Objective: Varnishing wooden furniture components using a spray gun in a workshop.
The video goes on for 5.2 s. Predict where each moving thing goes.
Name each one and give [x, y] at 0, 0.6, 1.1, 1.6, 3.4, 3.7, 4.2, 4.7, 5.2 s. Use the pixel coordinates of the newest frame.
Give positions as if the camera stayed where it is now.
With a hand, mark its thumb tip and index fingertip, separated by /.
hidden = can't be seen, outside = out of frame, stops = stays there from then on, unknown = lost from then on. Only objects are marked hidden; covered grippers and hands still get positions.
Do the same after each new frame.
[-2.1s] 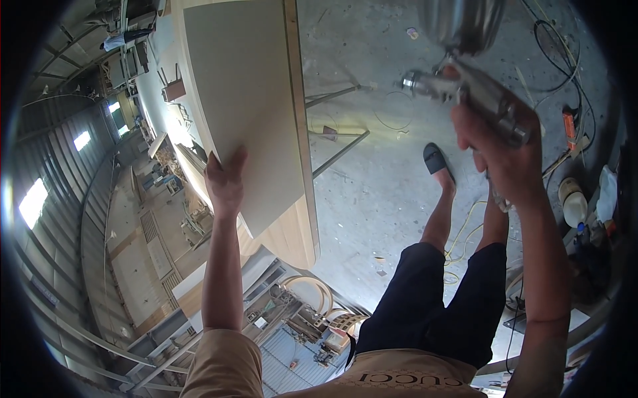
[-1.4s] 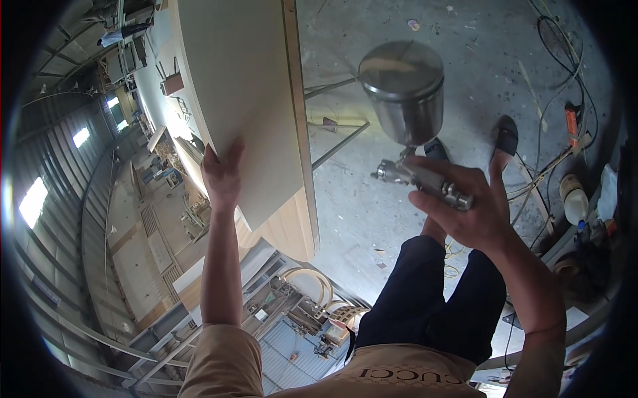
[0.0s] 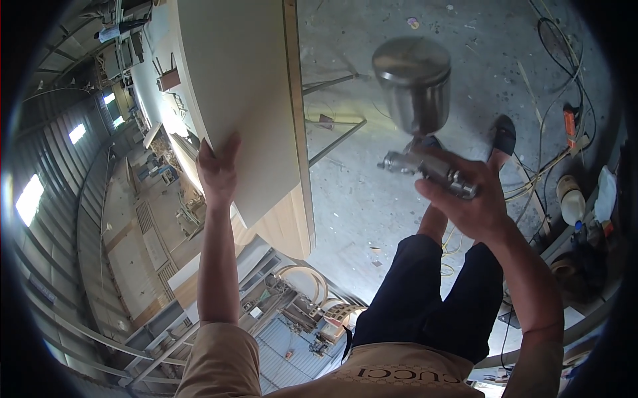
metal spray gun with cup: [422, 147] [490, 30] [450, 100] [493, 27] [409, 286] [415, 289] [414, 288] stops
pale rectangular board: [242, 103] [243, 105] [243, 104] [242, 104] [272, 217] [281, 222] stops
left hand: [234, 136]/[228, 134] [235, 137]/[228, 133] [235, 136]/[228, 133] [235, 135]/[228, 133] [265, 234]/[262, 229] [274, 237]/[270, 232] stops
right hand: [420, 189]/[417, 152] [476, 52]/[465, 24] [449, 140]/[444, 97] [479, 46]/[466, 19] [398, 300]/[405, 281] [407, 303]/[413, 286] [406, 301]/[411, 285] stops

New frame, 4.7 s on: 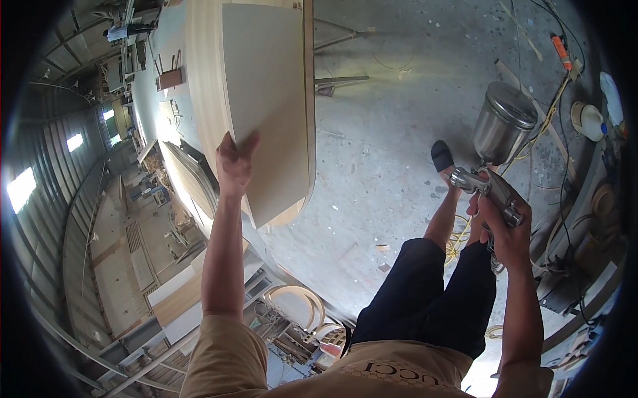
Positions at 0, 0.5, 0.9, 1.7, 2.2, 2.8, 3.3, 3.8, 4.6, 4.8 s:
metal spray gun with cup: [490, 171] [486, 168] [482, 165] [436, 91] [467, 42] [460, 68] [476, 46] [435, 129] [431, 144] [421, 167]
right hand: [483, 199]/[482, 174] [481, 196]/[479, 173] [473, 199]/[474, 176] [432, 120]/[428, 89] [454, 56]/[449, 37] [453, 92]/[446, 65] [463, 51]/[454, 37] [434, 165]/[432, 135] [429, 186]/[429, 152] [424, 203]/[421, 176]

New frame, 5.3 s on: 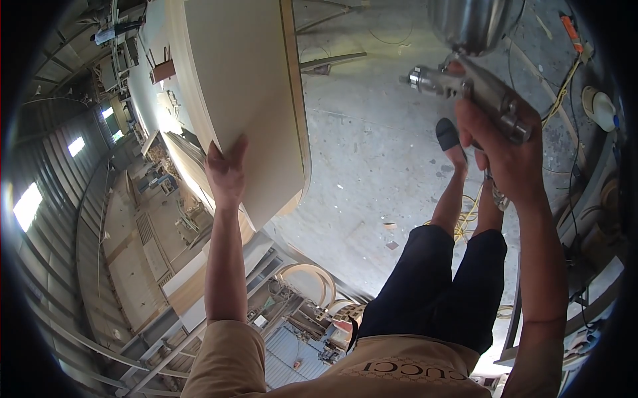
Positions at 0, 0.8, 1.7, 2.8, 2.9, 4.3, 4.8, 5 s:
metal spray gun with cup: [469, 75] [444, 100] [468, 57] [427, 141] [424, 158] [476, 251] [399, 292] [395, 288]
pale rectangular board: [248, 108] [248, 109] [248, 109] [249, 107] [251, 107] [258, 130] [265, 187] [271, 188]
left hand: [242, 138]/[235, 137] [242, 139]/[236, 137] [243, 140]/[234, 137] [244, 137]/[237, 136] [243, 137]/[238, 135] [242, 130]/[239, 121] [256, 203]/[254, 198] [263, 203]/[260, 199]
right hand: [458, 111]/[453, 75] [438, 142]/[435, 108] [459, 91]/[451, 61] [425, 187]/[425, 152] [425, 199]/[422, 166] [459, 281]/[470, 253] [385, 306]/[395, 288] [380, 301]/[390, 287]

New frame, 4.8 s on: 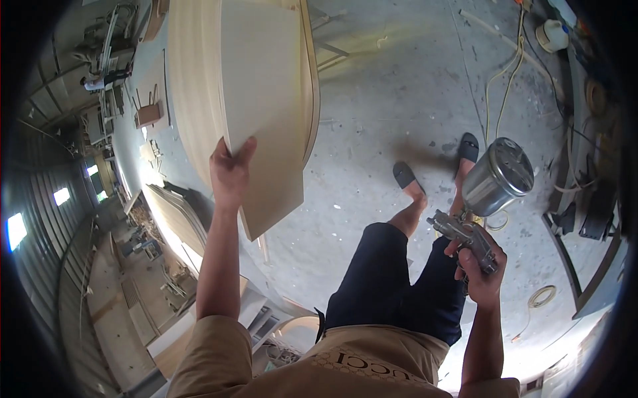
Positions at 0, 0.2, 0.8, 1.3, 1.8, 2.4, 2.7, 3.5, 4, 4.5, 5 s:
metal spray gun with cup: [475, 219] [464, 225] [477, 216] [489, 203] [487, 183] [464, 149] [464, 111] [462, 135] [474, 111] [463, 121] [471, 107]
pale rectangular board: [264, 117] [271, 124] [274, 133] [273, 132] [273, 132] [268, 133] stops
left hand: [251, 138]/[248, 139] [260, 143]/[255, 145] [263, 145]/[256, 144] [263, 147]/[254, 145] [265, 148]/[256, 148] [261, 150]/[250, 151] stops
right hand: [465, 249]/[464, 224] [451, 256]/[456, 229] [468, 247]/[472, 220] [481, 232]/[485, 205] [482, 211]/[482, 183] [462, 185]/[462, 155] [458, 137]/[454, 111] [459, 165]/[457, 135] [467, 133]/[463, 107] [460, 148]/[454, 124] [462, 125]/[456, 107]

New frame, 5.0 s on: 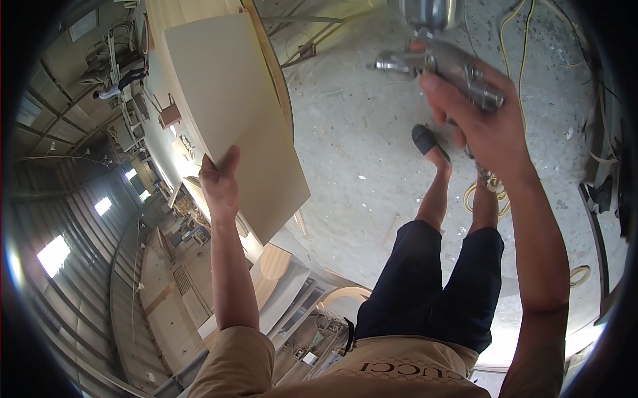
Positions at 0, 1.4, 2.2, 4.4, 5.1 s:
metal spray gun with cup: [437, 56] [413, 137] [411, 136] [395, 234] [373, 217]
pale rectangular board: [239, 127] [239, 125] [240, 126] [249, 161] [250, 164]
left hand: [234, 148]/[228, 142] [234, 147]/[227, 141] [234, 146]/[229, 140] [241, 182]/[236, 174] [244, 185]/[239, 176]
right hand: [423, 84]/[419, 59] [420, 176]/[416, 137] [415, 176]/[411, 136] [385, 256]/[394, 238] [361, 241]/[371, 218]

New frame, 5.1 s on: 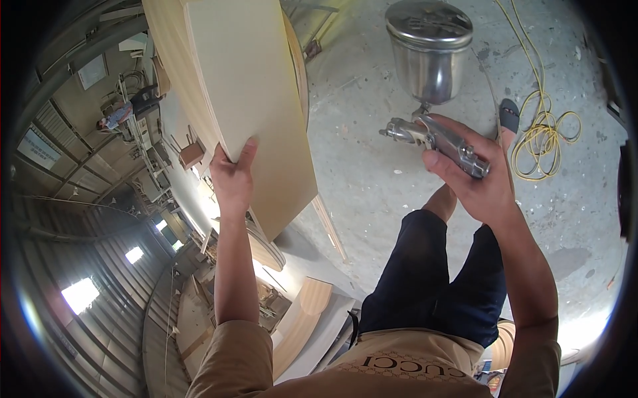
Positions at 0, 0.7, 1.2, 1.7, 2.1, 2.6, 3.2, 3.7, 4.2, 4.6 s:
metal spray gun with cup: [431, 113] [455, 71] [442, 112] [465, 68] [438, 124] [468, 41] [439, 126] [472, 54] [437, 129] [467, 31]
right hand: [426, 159]/[428, 120] [445, 103]/[443, 70] [437, 151]/[438, 116] [447, 94]/[446, 65] [436, 159]/[438, 127] [450, 57]/[444, 53] [436, 166]/[437, 130] [463, 91]/[456, 64] [440, 170]/[437, 139] [455, 61]/[448, 41]

